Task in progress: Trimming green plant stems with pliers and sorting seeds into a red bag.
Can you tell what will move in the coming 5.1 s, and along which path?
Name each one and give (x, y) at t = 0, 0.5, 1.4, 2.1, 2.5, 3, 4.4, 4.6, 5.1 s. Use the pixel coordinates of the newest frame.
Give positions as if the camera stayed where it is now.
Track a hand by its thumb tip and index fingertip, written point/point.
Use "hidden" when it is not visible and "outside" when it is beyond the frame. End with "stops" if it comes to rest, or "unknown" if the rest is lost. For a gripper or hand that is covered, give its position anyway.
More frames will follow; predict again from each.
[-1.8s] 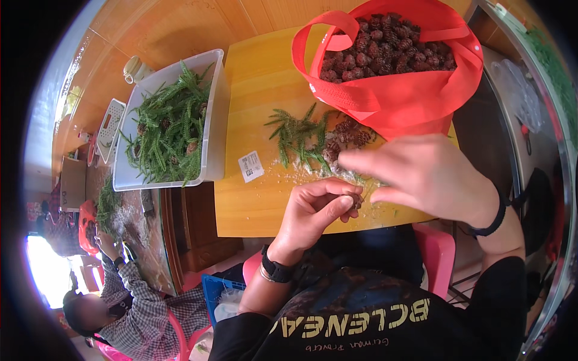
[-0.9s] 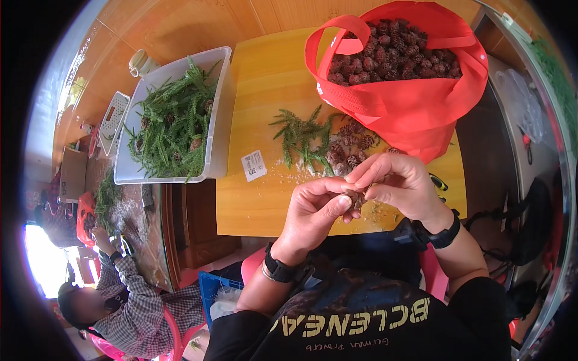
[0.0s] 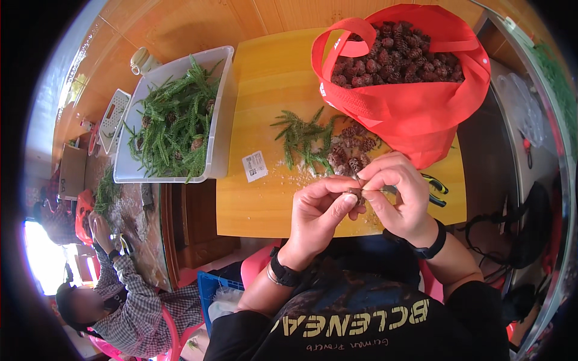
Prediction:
small brown pine cone: (356, 199) (336, 187) (330, 185) (337, 189) (341, 190) (342, 192) (339, 181) (342, 182) (332, 179)
yellow and black needle-nose pliers: (431, 185) (415, 181) (422, 184) (394, 194) (394, 199) (394, 198) (395, 196) (395, 197) (411, 178)
left hand: (349, 199)/(357, 185) (329, 189)/(334, 174) (316, 182)/(324, 171) (325, 183)/(326, 177) (329, 186)/(330, 179) (331, 187)/(331, 183) (345, 187)/(335, 175) (344, 188)/(337, 182) (325, 178)/(320, 175)
right hand: (363, 192)/(372, 187) (405, 194)/(411, 171) (439, 213)/(448, 205) (414, 215)/(422, 209) (412, 218)/(419, 215) (411, 216)/(419, 215) (407, 219)/(417, 212) (407, 222)/(418, 215) (420, 197)/(430, 187)

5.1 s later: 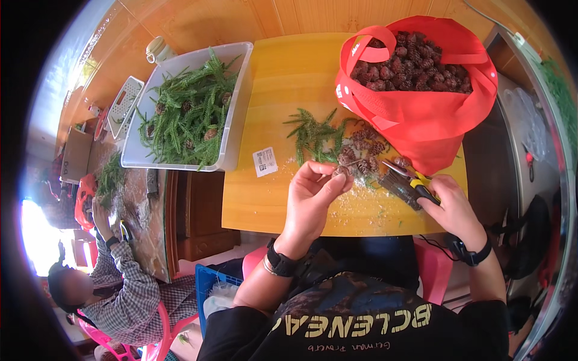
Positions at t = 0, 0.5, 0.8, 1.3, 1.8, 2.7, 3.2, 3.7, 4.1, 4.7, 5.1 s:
small brown pine cone: (342, 178) (364, 188) (374, 182) (375, 185) (360, 194) hidden hidden hidden hidden (386, 209) (376, 205)
green branched pine sprig: (309, 131) (309, 131) (309, 131) (283, 122) (319, 165) (344, 192) (338, 204) (349, 199) (350, 194) (354, 193) (353, 172)
left hand: (335, 177)/(330, 173) (360, 195)/(355, 185) (321, 156)/(311, 131) (285, 145)/(284, 125) (319, 173)/(335, 166) (335, 183)/(333, 175) (348, 207)/(326, 190) (343, 199)/(342, 180) (350, 194)/(342, 172) (351, 191)/(340, 164) (341, 187)/(339, 179)
right hand: (424, 202)/(434, 193) (371, 190)/(361, 174) (377, 179)/(367, 171) (377, 184)/(364, 178) (362, 192)/(351, 185) (375, 219)/(368, 213) (378, 231)/(371, 225) (390, 205)/(381, 210) (391, 203)/(383, 206) (389, 204)/(378, 205) (369, 206)/(365, 199)

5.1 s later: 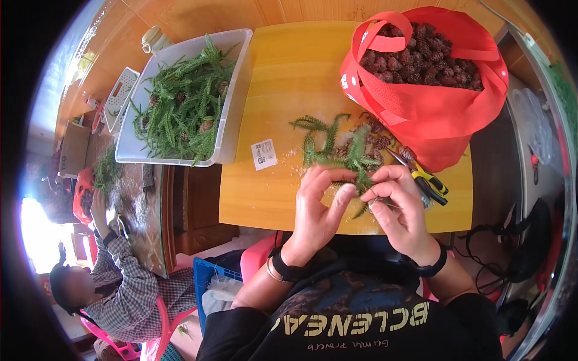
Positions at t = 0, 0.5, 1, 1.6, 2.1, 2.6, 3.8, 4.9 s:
small brown pine cone: (381, 205) (368, 200) (357, 195) stops
yellow and black needle-nose pliers: (422, 177) (422, 177) (422, 177) (420, 176) (413, 212) (402, 206) (395, 220) (416, 171)
green branched pine sprig: (358, 170) (347, 172) (348, 174) (353, 175) (360, 185) (363, 191) (366, 202) (364, 201)
left hand: (344, 185)/(342, 175) (339, 188)/(332, 178) (332, 200)/(331, 191) (343, 196)/(336, 185) (351, 209)/(348, 199) (356, 218)/(357, 208) (356, 230)/(360, 219) (356, 226)/(352, 215)
right hand: (374, 206)/(369, 199) (380, 203)/(371, 200) (402, 192)/(405, 179) (433, 197)/(439, 185) (412, 252)/(442, 229) (406, 238)/(435, 223) (422, 234)/(429, 225) (422, 197)/(435, 190)

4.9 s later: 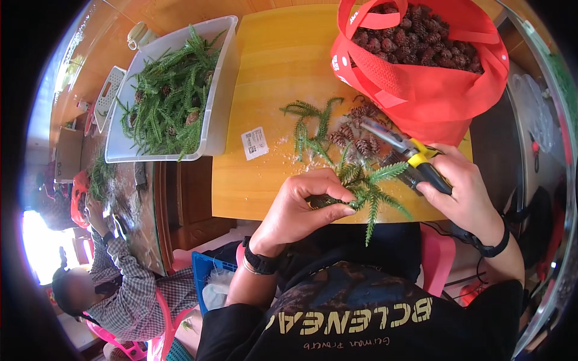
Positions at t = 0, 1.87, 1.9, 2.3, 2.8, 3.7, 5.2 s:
yellow and black needle-nose pliers: (416, 156) (425, 165) stops
green branched pine sprig: (361, 189) (349, 185) (352, 188) (352, 185) (351, 194) (300, 171) (348, 172)
left hand: (352, 216)/(349, 204) (352, 203)/(337, 135) (353, 207)/(345, 140) (343, 189)/(355, 168) (357, 199)/(344, 187) (277, 183)/(269, 174) (335, 187)/(324, 177)
right hand: (422, 185)/(436, 176) (367, 198)/(359, 182) (368, 199)/(358, 184) (370, 187)/(370, 176) (365, 191)/(366, 183) (362, 192)/(356, 176) (352, 191)/(368, 152)

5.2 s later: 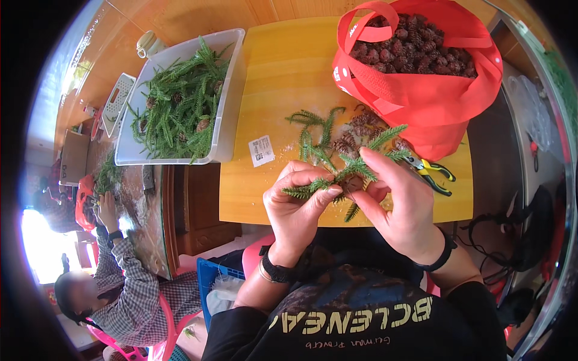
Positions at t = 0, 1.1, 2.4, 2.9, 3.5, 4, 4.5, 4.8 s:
green branched pine sprig: (350, 173) (348, 163) (353, 189) (355, 197) (362, 207) (367, 221) (369, 207) (373, 208)
left hand: (338, 189)/(328, 179) (335, 184)/(324, 176) (361, 216)/(334, 174) (353, 204)/(335, 191) (353, 218)/(351, 208) (357, 230)/(361, 217) (352, 215)/(361, 201) (357, 213)/(362, 207)
right hand: (354, 192)/(366, 154) (353, 192)/(356, 151) (360, 199)/(355, 169) (358, 212)/(354, 175) (373, 212)/(353, 182) (373, 228)/(373, 212) (372, 204)/(383, 200) (383, 206)/(391, 201)

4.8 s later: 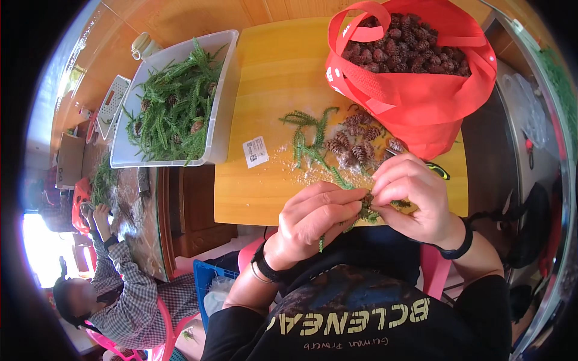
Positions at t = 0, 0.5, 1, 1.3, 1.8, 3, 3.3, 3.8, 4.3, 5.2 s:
small brown pine cone: hidden hidden hidden (342, 221) (333, 221) (343, 219) (339, 206) (332, 185) (347, 216) hidden
yellow and black needle-nose pliers: (426, 166) (426, 166) (419, 167) (420, 168) (425, 196) (410, 203) (412, 191) (426, 159) (415, 164) (393, 154)
green branched pine sprig: (367, 208) (367, 203) (366, 223) (355, 233) (342, 234) (353, 223) (353, 186) (342, 184) (360, 217) (373, 223)
left hand: (350, 213)/(355, 207) (352, 213)/(357, 201) (357, 225)/(342, 207) (336, 227)/(325, 198) (325, 229)/(326, 198) (338, 217)/(328, 198) (348, 191)/(340, 175) (332, 183)/(319, 167) (347, 216)/(332, 196) (369, 230)/(371, 197)
right hand: (377, 205)/(384, 201) (378, 205)/(382, 200) (430, 198)/(431, 177) (431, 192)/(432, 173) (436, 222)/(445, 213) (415, 228)/(434, 215) (422, 213)/(437, 207) (433, 188)/(434, 182) (430, 183)/(433, 170) (387, 215)/(391, 204)

